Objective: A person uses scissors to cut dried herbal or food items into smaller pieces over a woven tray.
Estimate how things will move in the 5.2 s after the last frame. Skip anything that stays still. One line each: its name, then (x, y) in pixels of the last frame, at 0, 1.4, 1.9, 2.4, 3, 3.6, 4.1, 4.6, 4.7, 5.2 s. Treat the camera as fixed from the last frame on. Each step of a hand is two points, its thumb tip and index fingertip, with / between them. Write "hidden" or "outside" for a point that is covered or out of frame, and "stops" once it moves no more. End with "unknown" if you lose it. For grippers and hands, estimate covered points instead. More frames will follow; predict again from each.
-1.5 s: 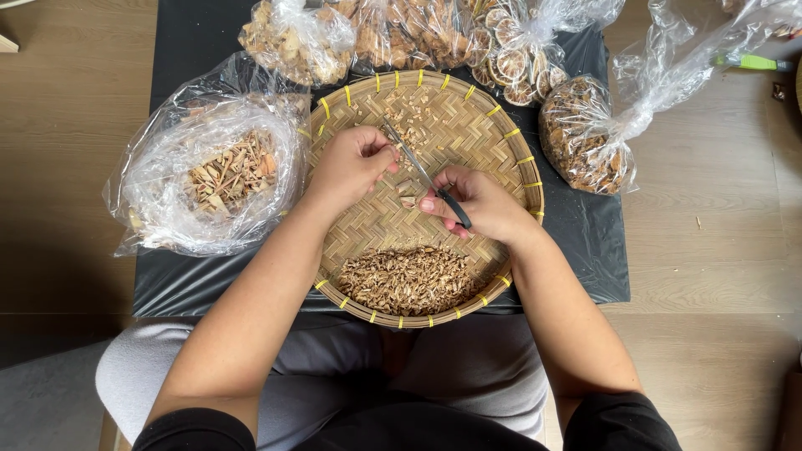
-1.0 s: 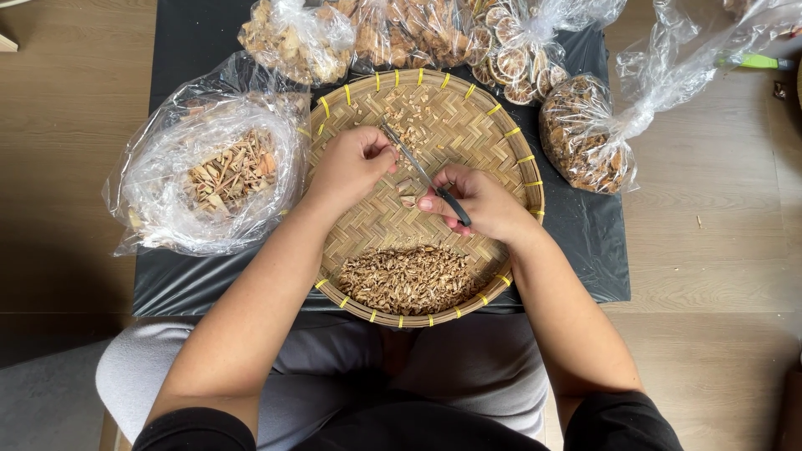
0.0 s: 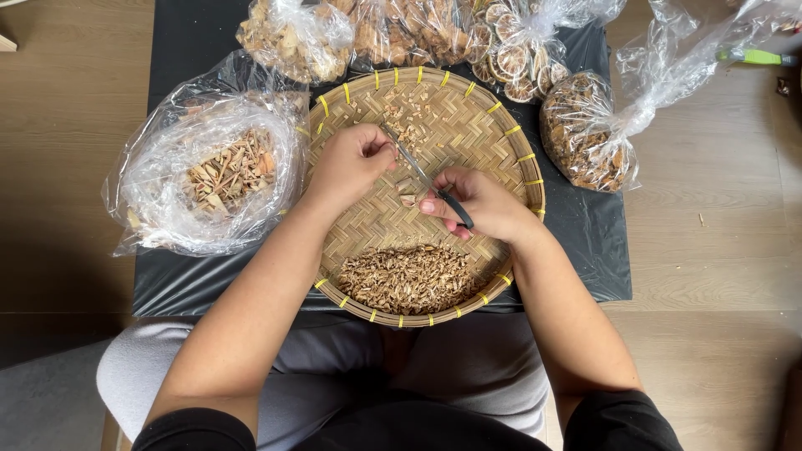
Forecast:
black-handled scissors: (429, 180) (444, 166) (443, 165) (437, 170) (427, 178) (428, 182) (426, 185) (427, 185) (428, 181) (428, 168)
tan dried herb slice: (405, 184) (405, 184) (407, 198) (387, 137) (396, 145) (398, 150) (395, 150) (394, 149) (393, 146) (388, 132)
left hand: (388, 151)/(393, 159) (386, 155)/(398, 135) (407, 209)/(405, 198) (384, 146)/(383, 131) (392, 149)/(387, 138) (392, 152)/(387, 142) (389, 156)/(386, 145) (386, 158)/(386, 146) (387, 152)/(387, 142) (381, 143)/(385, 130)
right hand: (422, 208)/(431, 199) (430, 190)/(446, 179) (431, 189)/(445, 177) (422, 205)/(443, 174) (414, 214)/(439, 181) (418, 210)/(437, 186) (418, 210)/(436, 191) (419, 210)/(438, 192) (418, 209)/(439, 189) (421, 210)/(443, 172)

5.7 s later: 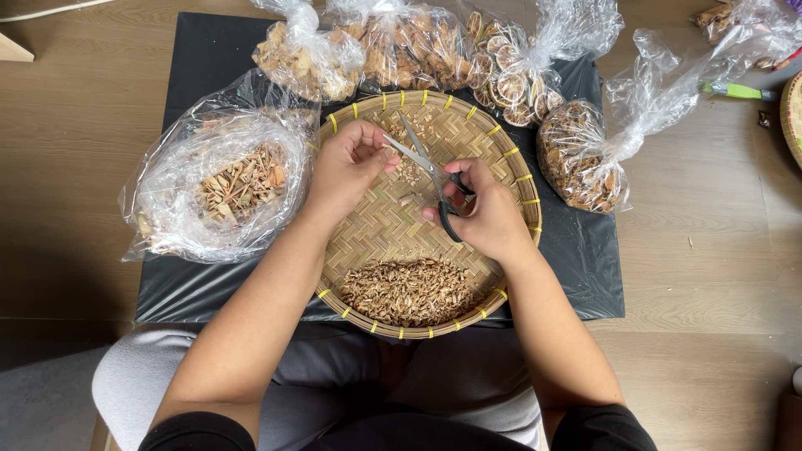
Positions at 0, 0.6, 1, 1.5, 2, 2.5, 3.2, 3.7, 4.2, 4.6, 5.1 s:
black-handled scissors: (435, 175) (433, 180) (429, 184) (431, 186) (432, 186) (430, 192) (433, 202) stops
tan dried herb slice: (393, 150) (392, 148) (391, 153) (393, 154) (398, 157) (398, 164) (398, 173) (398, 173) (403, 177) (400, 178) (396, 163)
left hand: (383, 154)/(387, 142) (384, 152)/(385, 141) (389, 156)/(388, 145) (390, 154)/(391, 146) (395, 160)/(392, 153) (392, 164)/(394, 158) (390, 172)/(393, 169) (389, 175)/(394, 171) (396, 178)/(401, 172) (393, 179)/(398, 175) (392, 169)/(391, 134)
right hand: (426, 218)/(447, 176) (428, 223)/(445, 183) (427, 226)/(444, 189) (428, 224)/(445, 189) (428, 223)/(446, 191) (424, 226)/(440, 204) (425, 229)/(436, 219) (426, 231)/(436, 221) (423, 229)/(435, 217) (423, 230)/(435, 222) (427, 231)/(441, 207)

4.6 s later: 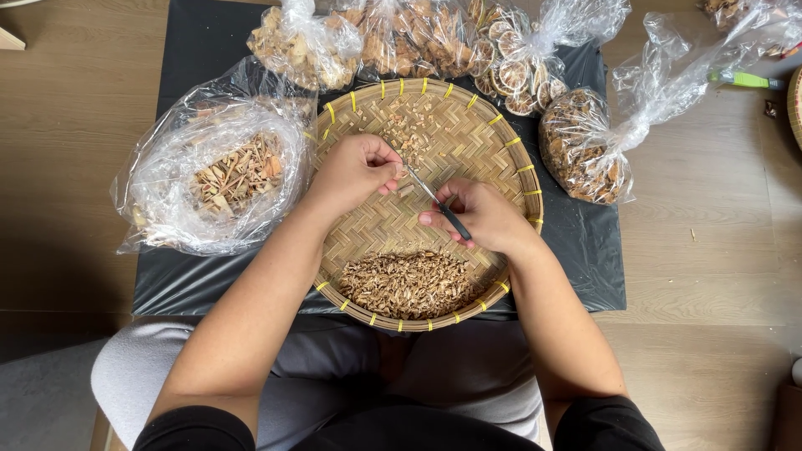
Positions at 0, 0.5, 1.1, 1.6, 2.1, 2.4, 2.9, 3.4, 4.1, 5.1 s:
black-handled scissors: (435, 198) (435, 193) (435, 207) (451, 178) (450, 165) (451, 163) (452, 160) (449, 164) (433, 182) (433, 190)
tan dried herb slice: (400, 170) (395, 155) hidden hidden hidden hidden hidden hidden hidden hidden
tan dried herb slice: hidden hidden hidden hidden (407, 189) (407, 189) (416, 181) (411, 162) (401, 156) (404, 167)
left hand: (392, 171)/(397, 167) (391, 161)/(390, 125) (388, 183)/(406, 140) (395, 179)/(399, 167) (376, 150)/(403, 118) (378, 156)/(399, 108) (414, 185)/(418, 155) (403, 167)/(400, 159) (395, 162)/(392, 155) (400, 167)/(397, 159)
right hand: (423, 223)/(435, 215) (427, 224)/(441, 199) (437, 237)/(439, 224) (443, 221)/(445, 186) (436, 199)/(457, 167) (439, 196)/(461, 166) (441, 193)/(461, 163) (437, 199)/(458, 168) (429, 215)/(449, 179) (424, 225)/(441, 196)

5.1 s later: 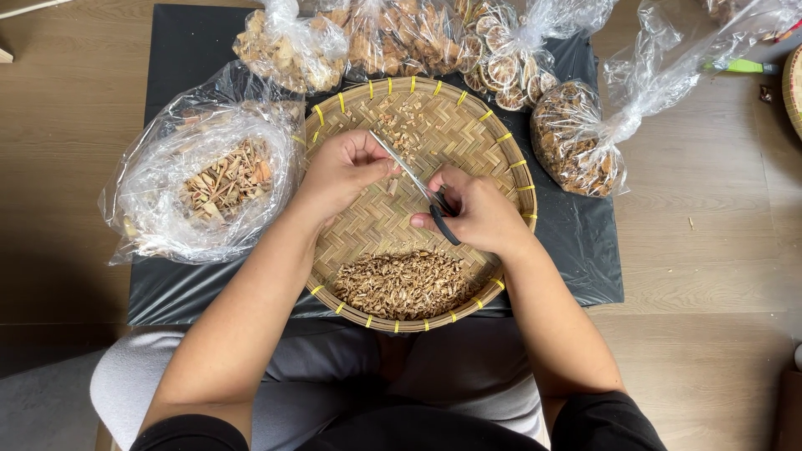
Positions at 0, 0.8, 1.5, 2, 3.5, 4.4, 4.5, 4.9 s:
tan dried herb slice: (395, 168) (391, 160) (390, 155) (392, 157) (393, 156) (382, 149) (380, 148) (387, 150)
left hand: (391, 168)/(388, 160) (384, 162)/(386, 153) (386, 153)/(382, 147) (385, 152)/(378, 141) (382, 156)/(388, 136) (378, 152)/(377, 135) stops

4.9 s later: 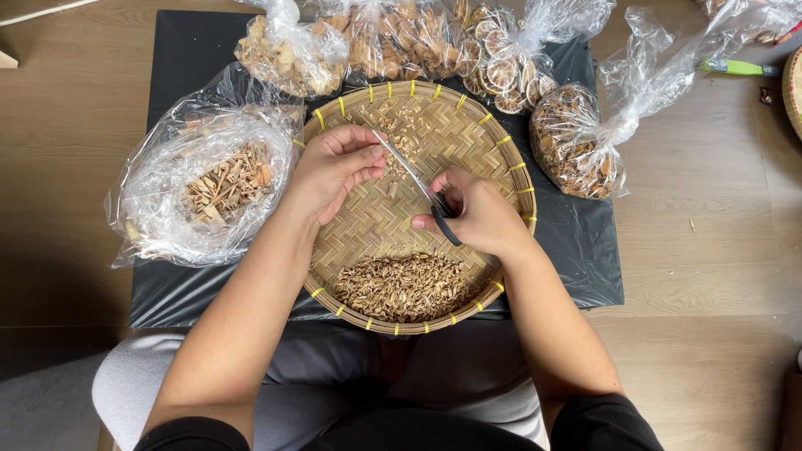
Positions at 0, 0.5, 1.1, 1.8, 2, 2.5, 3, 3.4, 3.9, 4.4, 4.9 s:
tan dried herb slice: (386, 152) (387, 158) (392, 156) (391, 162) (391, 161) (393, 165) (397, 171) (398, 169) (395, 167) stops
left hand: (379, 151)/(378, 139) (382, 156)/(374, 146) (387, 152)/(385, 152) (391, 160)/(390, 160) (390, 161)/(389, 161) (389, 164)/(388, 165) (390, 174)/(393, 173) (395, 174)/(395, 173) (388, 169)/(390, 168) stops
right hand: (416, 226)/(435, 195) (416, 227)/(434, 197) (419, 220)/(435, 197) (412, 224)/(431, 197) (413, 225)/(431, 200) (414, 221)/(426, 211) (406, 224)/(416, 210) (403, 220)/(415, 220) (407, 211)/(417, 223) stops

